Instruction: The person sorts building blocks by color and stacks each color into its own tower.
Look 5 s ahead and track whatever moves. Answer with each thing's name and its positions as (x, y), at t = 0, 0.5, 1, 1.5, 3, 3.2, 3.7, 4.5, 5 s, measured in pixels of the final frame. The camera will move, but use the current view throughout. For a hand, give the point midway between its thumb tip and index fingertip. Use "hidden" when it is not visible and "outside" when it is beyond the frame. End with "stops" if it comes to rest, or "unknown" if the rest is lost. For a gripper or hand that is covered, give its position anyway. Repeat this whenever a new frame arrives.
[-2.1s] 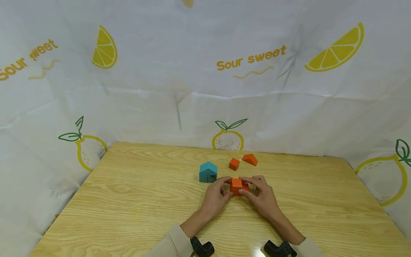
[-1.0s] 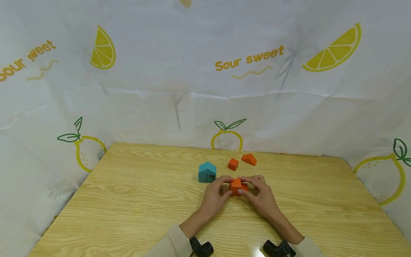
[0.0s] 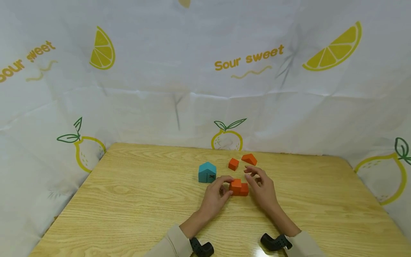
orange cube block: (233, 164) (233, 164) (233, 164) (234, 163) (240, 164) (242, 164) (245, 170) (246, 180) (246, 183)
right hand: (251, 173) (251, 164) (243, 166) (238, 165) (246, 164) (249, 164) (253, 170) (253, 180) (252, 183)

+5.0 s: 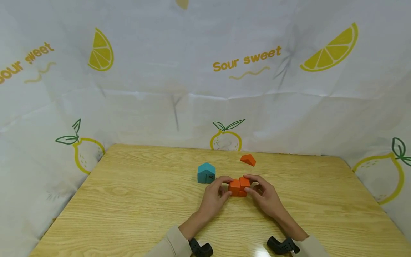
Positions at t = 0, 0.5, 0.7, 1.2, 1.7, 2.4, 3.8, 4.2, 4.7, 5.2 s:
right hand: (250, 184) (251, 185) (251, 186) (250, 186) (249, 187) (250, 186) (260, 175) (261, 168) (259, 162) (256, 160)

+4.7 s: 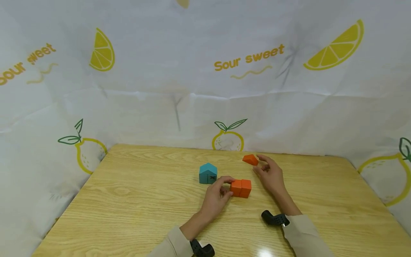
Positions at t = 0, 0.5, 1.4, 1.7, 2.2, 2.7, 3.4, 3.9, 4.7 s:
orange triangular block: (250, 159) (250, 159) (251, 163) (251, 162) (252, 164) (251, 167) (251, 168) (248, 173) (241, 181)
right hand: (261, 162) (259, 160) (259, 164) (261, 164) (261, 167) (262, 171) (263, 172) (260, 178) (253, 183)

